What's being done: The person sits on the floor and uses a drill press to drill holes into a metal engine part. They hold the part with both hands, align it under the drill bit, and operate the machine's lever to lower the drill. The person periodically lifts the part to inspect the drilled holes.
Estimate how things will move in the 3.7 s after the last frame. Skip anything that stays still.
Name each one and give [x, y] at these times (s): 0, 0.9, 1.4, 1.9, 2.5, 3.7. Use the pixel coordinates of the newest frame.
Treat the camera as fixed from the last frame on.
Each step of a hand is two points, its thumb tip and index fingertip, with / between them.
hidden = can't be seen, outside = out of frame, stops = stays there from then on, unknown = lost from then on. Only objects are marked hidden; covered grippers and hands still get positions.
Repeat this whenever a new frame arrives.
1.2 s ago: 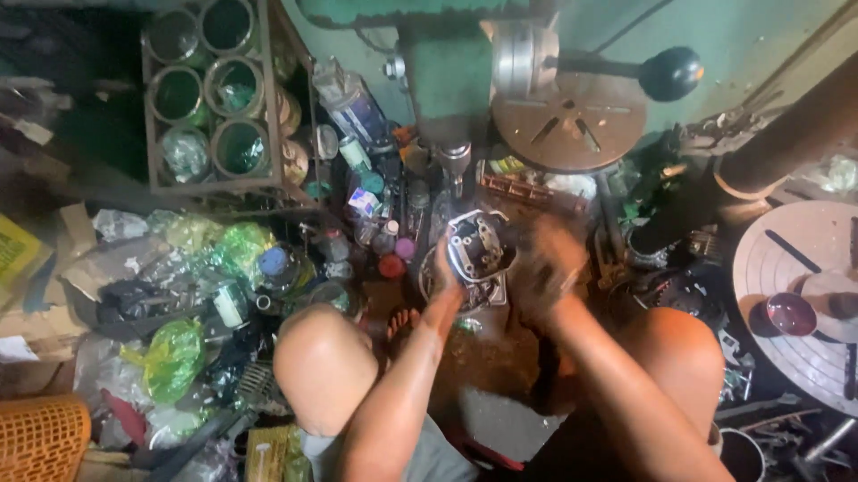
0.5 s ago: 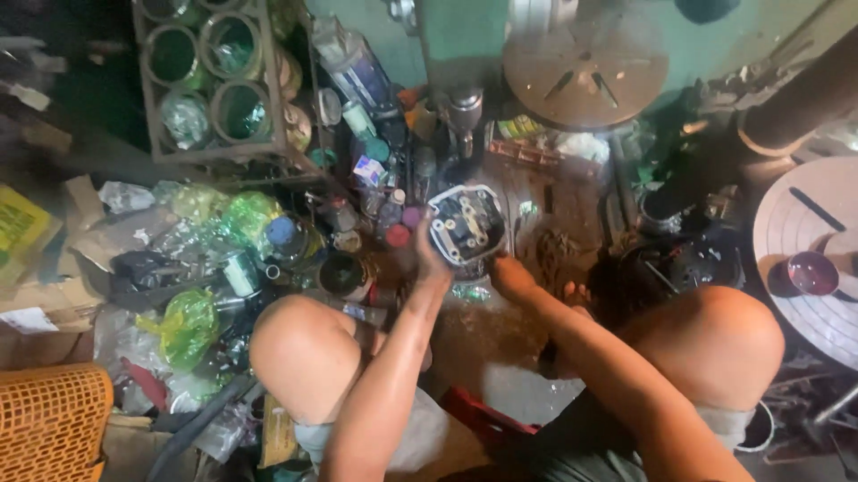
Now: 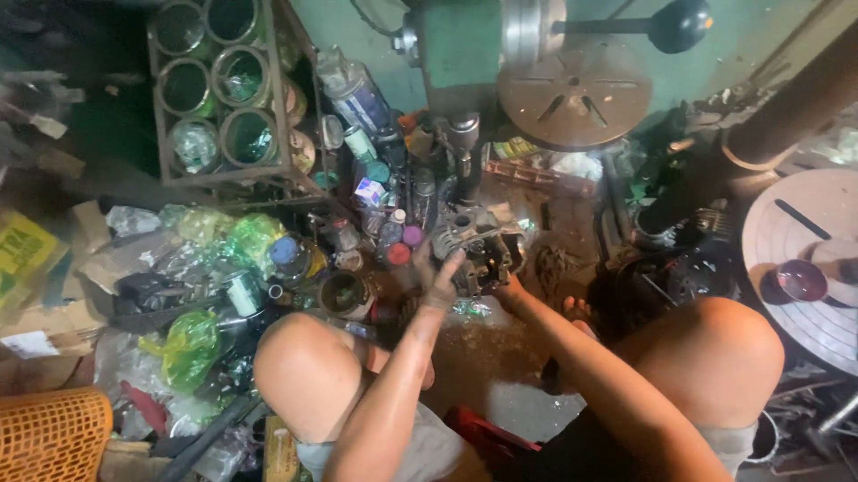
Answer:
metal engine cylinder head: [476, 250] [563, 278] [571, 281] [545, 286] [545, 288] [551, 291]
left hand: [465, 249]/[457, 240] [542, 324]/[543, 263] [549, 320]/[541, 275] [543, 307]/[540, 249] [539, 309]/[531, 243] [550, 320]/[541, 232]
right hand: [475, 268]/[468, 264] [615, 232]/[572, 212] [608, 231]/[580, 242] [579, 259]/[565, 280] [582, 254]/[576, 276] [578, 267]/[560, 281]

